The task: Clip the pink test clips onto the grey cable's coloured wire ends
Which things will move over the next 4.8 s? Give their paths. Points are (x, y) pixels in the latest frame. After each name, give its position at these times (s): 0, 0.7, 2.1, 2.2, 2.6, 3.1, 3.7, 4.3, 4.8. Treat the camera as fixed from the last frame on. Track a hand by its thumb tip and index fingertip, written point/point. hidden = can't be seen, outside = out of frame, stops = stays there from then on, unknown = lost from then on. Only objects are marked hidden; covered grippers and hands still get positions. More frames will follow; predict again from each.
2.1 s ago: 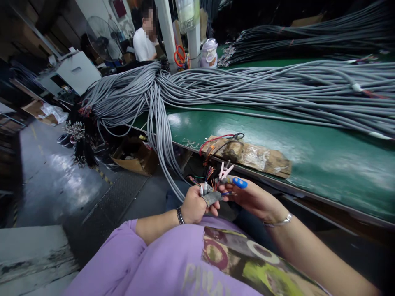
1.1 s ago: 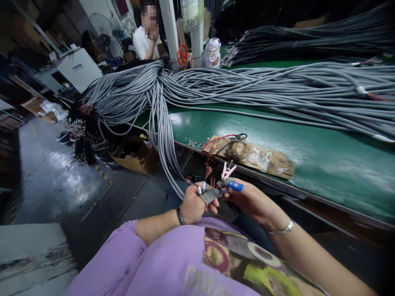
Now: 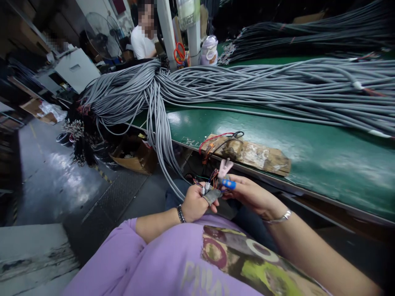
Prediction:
grey cables with coloured wire ends: (204, 187) (203, 185) (195, 184) (196, 184) (198, 187) (197, 186) (198, 185) (204, 180) (204, 179)
left hand: (223, 191)/(215, 198) (221, 189)/(217, 198) (210, 185)/(209, 194) (211, 185)/(209, 194) (214, 189)/(211, 198) (212, 187)/(210, 196) (213, 186)/(211, 198) (223, 183)/(220, 192) (223, 184)/(219, 192)
right hand: (225, 182)/(220, 186) (221, 188)/(222, 191) (212, 182)/(217, 188) (211, 182)/(215, 188) (208, 183)/(213, 190) (211, 183)/(216, 189) (211, 183)/(214, 188) (230, 160)/(218, 169) (231, 158)/(219, 166)

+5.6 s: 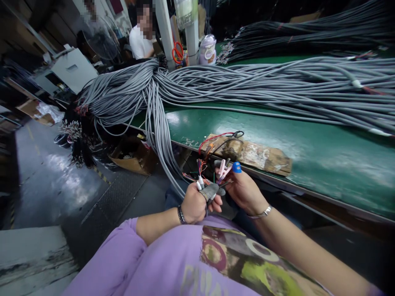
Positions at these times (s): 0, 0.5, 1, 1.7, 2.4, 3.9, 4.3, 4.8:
left hand: (220, 184)/(219, 193) (220, 182)/(219, 192) (219, 185)/(218, 196) (217, 181)/(217, 192) (218, 184)/(218, 195) (213, 186)/(213, 200) stops
right hand: (235, 161)/(219, 168) (231, 160)/(218, 165) (239, 159)/(220, 168) (233, 163)/(224, 173) (239, 159)/(221, 168) (215, 186)/(219, 190) (211, 186)/(213, 187) (210, 183)/(215, 189)

